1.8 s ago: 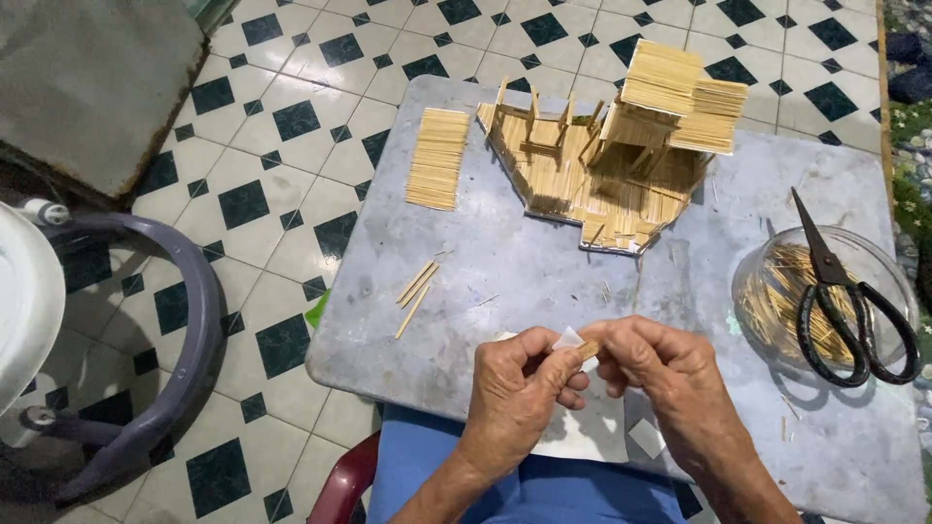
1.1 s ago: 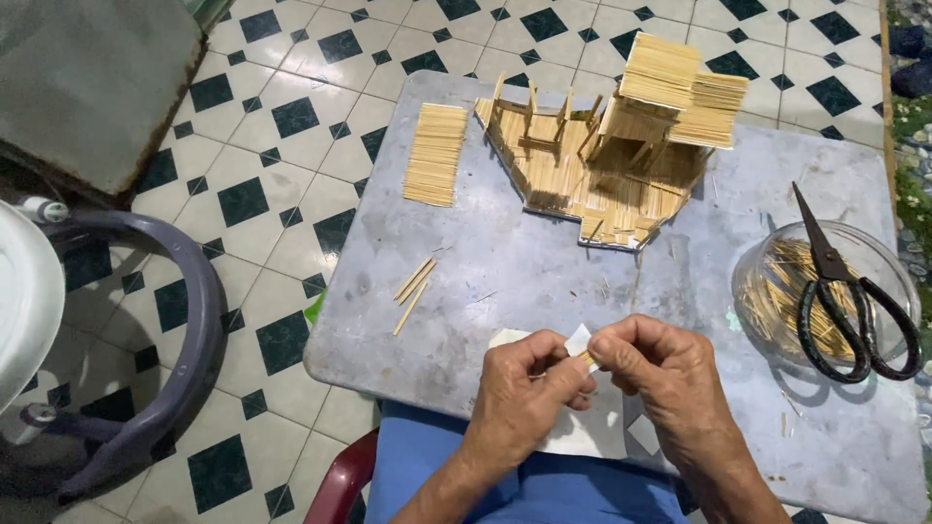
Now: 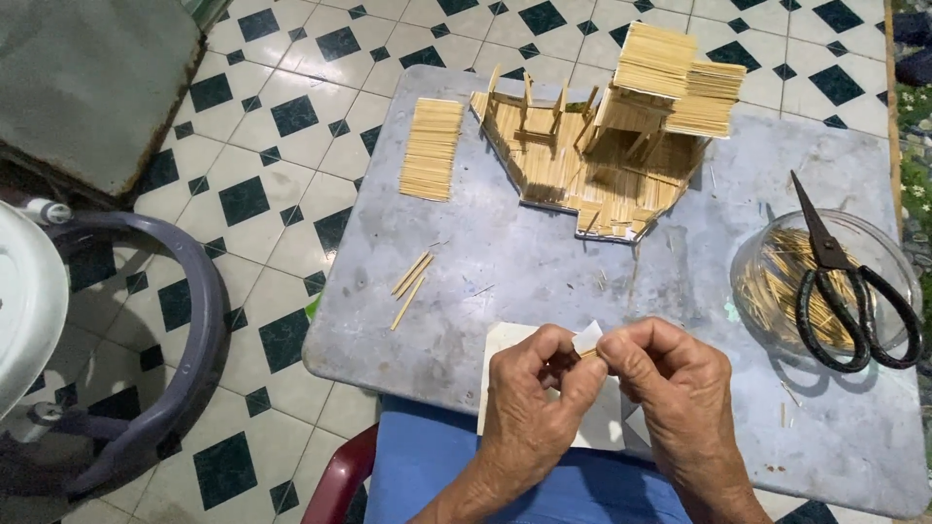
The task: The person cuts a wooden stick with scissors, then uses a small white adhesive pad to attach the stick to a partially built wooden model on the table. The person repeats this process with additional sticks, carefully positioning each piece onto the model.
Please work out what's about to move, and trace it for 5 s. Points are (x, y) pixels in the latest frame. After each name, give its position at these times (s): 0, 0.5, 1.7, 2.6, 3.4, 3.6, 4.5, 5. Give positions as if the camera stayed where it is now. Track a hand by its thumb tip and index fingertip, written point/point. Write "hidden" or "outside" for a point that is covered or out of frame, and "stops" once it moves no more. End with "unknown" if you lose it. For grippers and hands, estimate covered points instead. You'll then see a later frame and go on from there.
left hand: (595, 360)/(569, 382) (596, 349)/(582, 381) (598, 356)/(586, 384) (606, 349)/(608, 360) (584, 341)/(587, 351) (583, 338)/(582, 351) (607, 349)/(608, 357) (613, 350)/(612, 348)
right hand: (607, 339)/(605, 358) (622, 342)/(607, 349) (611, 357)/(609, 361) (620, 343)/(612, 344) (659, 351)/(660, 348) (750, 358)/(733, 384) (618, 348)/(617, 364) (623, 344)/(621, 348)

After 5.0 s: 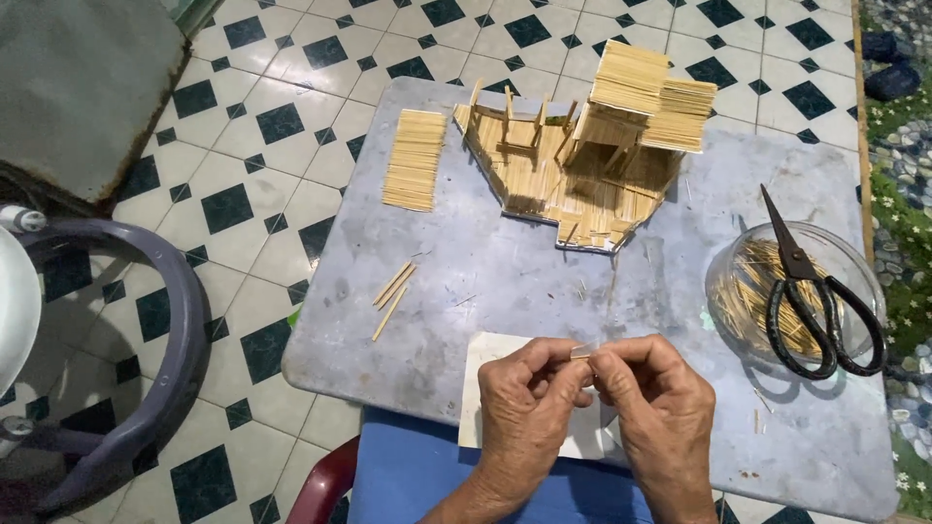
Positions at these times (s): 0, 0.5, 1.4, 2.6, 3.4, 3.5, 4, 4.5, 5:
small bundle of short wooden sticks: hidden hidden (587, 360) (587, 344) (596, 335) (593, 336) (596, 338) stops
small white adhesive pad: (581, 351) (582, 352) (580, 353) (577, 336) (574, 325) (575, 326) (581, 331) (586, 336) (577, 335)
left hand: (590, 360)/(589, 359) (586, 358)/(589, 355) (589, 361)/(590, 372) (585, 342)/(578, 366) (550, 347)/(566, 317) (576, 346)/(583, 330) (578, 351)/(591, 354) (600, 345)/(577, 368) (582, 339)/(570, 372)
right hand: (600, 354)/(599, 358) (599, 358)/(601, 363) (602, 360)/(598, 361) (603, 341)/(601, 351) (613, 325)/(607, 338) (612, 323)/(606, 340) (617, 328)/(612, 344) (608, 340)/(607, 348) (630, 327)/(590, 338)

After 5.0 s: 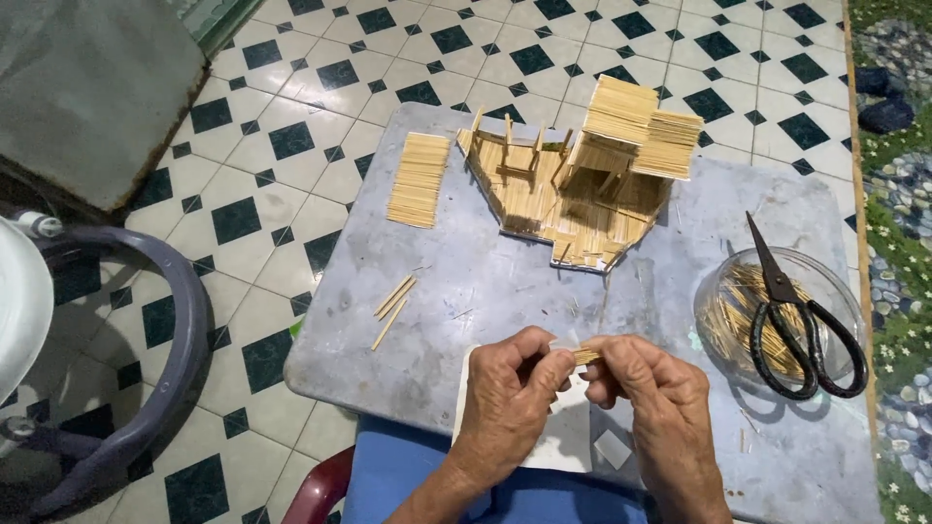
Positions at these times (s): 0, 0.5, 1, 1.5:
right hand: (613, 340)/(577, 350) (650, 334)/(657, 398) (597, 356)/(581, 340) (597, 359)/(586, 360)

